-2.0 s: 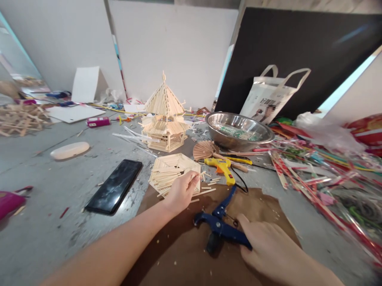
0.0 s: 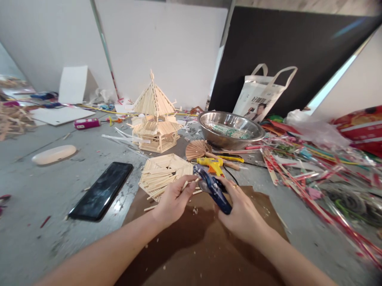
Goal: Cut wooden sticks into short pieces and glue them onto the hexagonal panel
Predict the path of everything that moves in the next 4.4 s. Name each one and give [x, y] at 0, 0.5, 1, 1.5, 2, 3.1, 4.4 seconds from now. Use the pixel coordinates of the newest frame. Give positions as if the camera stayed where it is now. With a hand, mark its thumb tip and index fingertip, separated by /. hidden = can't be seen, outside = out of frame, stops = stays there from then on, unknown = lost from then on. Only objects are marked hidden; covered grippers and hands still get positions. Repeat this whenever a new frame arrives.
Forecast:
blue pipe cutter: [213, 189] [211, 192] [211, 191] [210, 193] [211, 190] [198, 229] [203, 233]
short wooden sticks: [190, 184] [189, 187] [189, 187] [189, 190] [191, 188] [186, 196] [209, 202]
left hand: [195, 184]/[199, 181] [198, 189]/[197, 201] [198, 190]/[201, 198] [198, 191]/[198, 199] [198, 188]/[197, 197] [187, 173]/[189, 177] [217, 212]/[219, 218]
right hand: [219, 204]/[215, 178] [221, 208]/[213, 184] [222, 209]/[213, 185] [224, 212]/[213, 192] [221, 206]/[215, 193] [204, 249]/[196, 211] [211, 201]/[210, 204]

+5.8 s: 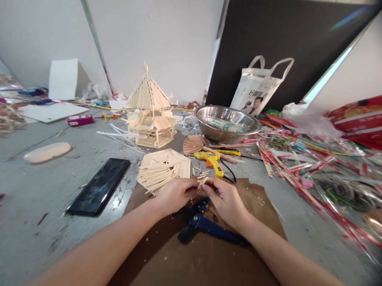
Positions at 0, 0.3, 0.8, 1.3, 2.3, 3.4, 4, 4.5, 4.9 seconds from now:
blue pipe cutter: [200, 222] [200, 222] [200, 222] [200, 222] [202, 228] [218, 190] [214, 182] [210, 185] [210, 185]
short wooden sticks: [202, 184] [201, 183] [200, 183] [189, 174] [184, 169] [188, 174] [195, 175] stops
left hand: [199, 190]/[205, 192] [196, 190]/[200, 192] [197, 190]/[199, 194] [192, 171]/[193, 177] [189, 169]/[189, 173] [187, 175]/[182, 186] [188, 182]/[188, 182] [190, 185]/[190, 184] [190, 185]/[187, 188]
right hand: [205, 186]/[200, 187] [202, 185]/[198, 189] [202, 187]/[196, 190] [199, 193]/[193, 193] [217, 232]/[205, 219] [231, 201]/[218, 184] [218, 192]/[216, 176] [219, 195]/[216, 181] [219, 195]/[217, 185]

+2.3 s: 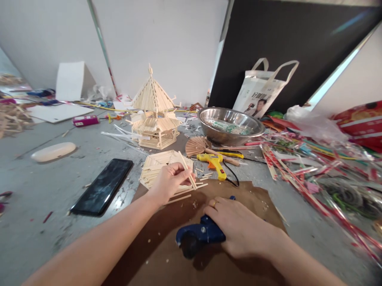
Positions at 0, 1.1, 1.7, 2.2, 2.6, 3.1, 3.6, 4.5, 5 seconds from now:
blue pipe cutter: [206, 231] [222, 193] [217, 184] [214, 188] [214, 188] [214, 188] [221, 180] [215, 189] [216, 191]
short wooden sticks: [187, 171] [192, 177] [198, 178] [200, 180] [200, 179] [201, 177] [203, 175] [203, 179] [206, 180]
left hand: [193, 171]/[193, 175] [191, 177]/[186, 189] [191, 184]/[192, 184] [193, 187]/[194, 186] [193, 187]/[190, 190] [194, 187]/[192, 189] [194, 178]/[195, 166] [204, 182]/[206, 191] [203, 184]/[203, 195]
right hand: [221, 236]/[209, 223] [235, 205]/[222, 187] [221, 195]/[220, 179] [222, 198]/[219, 184] [223, 198]/[220, 188] [218, 197]/[222, 192] [226, 192]/[224, 191] [223, 203]/[220, 198] [223, 204]/[217, 193]

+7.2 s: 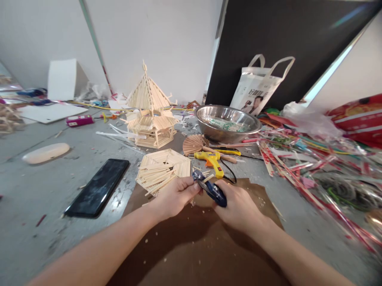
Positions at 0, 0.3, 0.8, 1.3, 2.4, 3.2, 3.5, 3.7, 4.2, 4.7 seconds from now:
blue pipe cutter: [212, 191] [209, 188] [211, 190] [208, 187] [211, 192] [206, 185] [205, 188] [209, 184] [225, 171] [237, 163]
short wooden sticks: [202, 182] [198, 180] [201, 183] [197, 180] [202, 185] [195, 179] [189, 179] [187, 175] hidden hidden
left hand: [201, 186]/[202, 195] [196, 185]/[198, 190] [202, 187]/[200, 199] [198, 184]/[199, 190] [201, 189]/[199, 201] [196, 179]/[195, 190] [194, 177]/[192, 190] [190, 173]/[189, 184] [191, 194]/[186, 193] [185, 194]/[182, 196]
right hand: [219, 202]/[215, 194] [216, 200]/[213, 190] [219, 202]/[212, 192] [216, 200]/[214, 191] [217, 204]/[214, 197] [211, 198]/[207, 197] [208, 201]/[210, 206] [209, 198]/[212, 201] [220, 182]/[220, 179] [229, 170]/[239, 162]

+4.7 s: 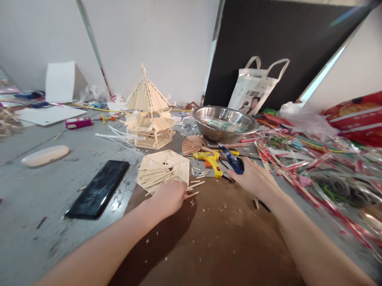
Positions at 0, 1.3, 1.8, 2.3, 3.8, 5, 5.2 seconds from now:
blue pipe cutter: [235, 163] [244, 179] stops
long wooden stick: [176, 203] [176, 203] [176, 203] [176, 203] [176, 203] [192, 181] [196, 177]
left hand: [185, 193]/[182, 196] [160, 181]/[164, 175] [160, 185]/[161, 180] [180, 216]/[174, 212] [169, 184]/[169, 180] [197, 214]/[194, 220] [198, 216]/[192, 226]
right hand: [228, 169]/[237, 161] [196, 199]/[193, 194] [206, 204]/[203, 200] [222, 206]/[216, 202] [213, 206]/[205, 198] [196, 224]/[195, 223] [196, 224]/[194, 223]

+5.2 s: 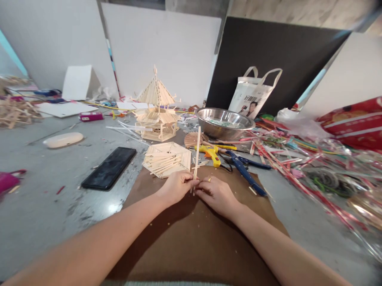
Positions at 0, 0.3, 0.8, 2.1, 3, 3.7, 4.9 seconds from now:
blue pipe cutter: [239, 164] [239, 164] [239, 164] hidden [231, 149] [207, 168] [203, 172]
long wooden stick: [198, 157] [201, 156] [203, 156] [190, 151] [214, 161] [201, 143] [210, 152]
left hand: [199, 181]/[194, 190] [199, 182]/[193, 191] [199, 183]/[193, 192] [192, 174]/[192, 178] [204, 191]/[203, 197] [181, 167]/[182, 173] [184, 174]/[185, 174]

